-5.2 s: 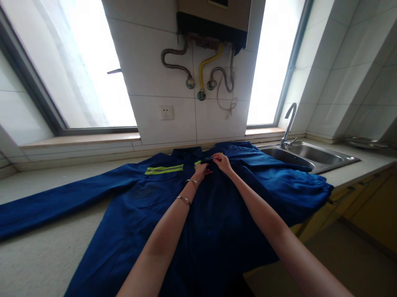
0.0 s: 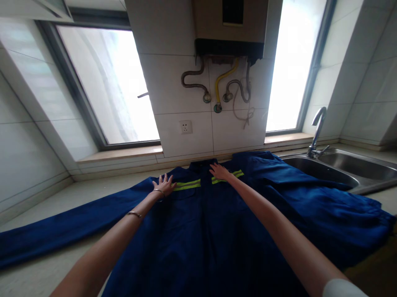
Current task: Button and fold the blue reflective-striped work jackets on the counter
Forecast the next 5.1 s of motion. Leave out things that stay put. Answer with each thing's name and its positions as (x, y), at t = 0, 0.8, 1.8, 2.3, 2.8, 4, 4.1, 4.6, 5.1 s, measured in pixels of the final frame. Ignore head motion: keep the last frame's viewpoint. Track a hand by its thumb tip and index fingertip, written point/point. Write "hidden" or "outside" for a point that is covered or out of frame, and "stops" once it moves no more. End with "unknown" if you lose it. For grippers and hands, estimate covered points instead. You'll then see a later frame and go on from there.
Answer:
right hand: (211, 171)/(212, 166) (206, 159)/(206, 160) (199, 174)/(202, 169) (199, 174)/(202, 170) (200, 174)/(203, 170) (172, 199)/(166, 196) (172, 200)/(167, 199) (181, 184)/(181, 183) (182, 186)/(189, 188)

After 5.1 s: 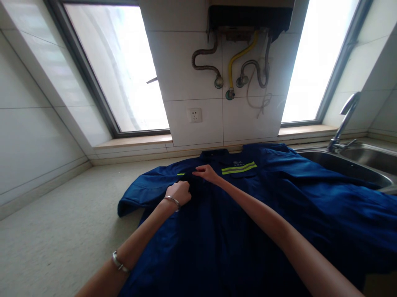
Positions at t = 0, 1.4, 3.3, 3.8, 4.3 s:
left hand: (186, 194)/(186, 193) (182, 171)/(183, 168) unknown
right hand: (193, 174)/(199, 177) (188, 173)/(185, 168) (211, 171)/(208, 170) stops

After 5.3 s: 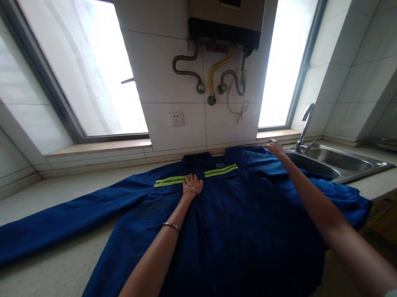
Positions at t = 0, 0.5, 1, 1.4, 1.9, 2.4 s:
left hand: (200, 181)/(195, 176) (200, 181)/(195, 176) (200, 180)/(196, 176) (200, 181)/(196, 177) (201, 179)/(203, 173) (211, 177)/(210, 182)

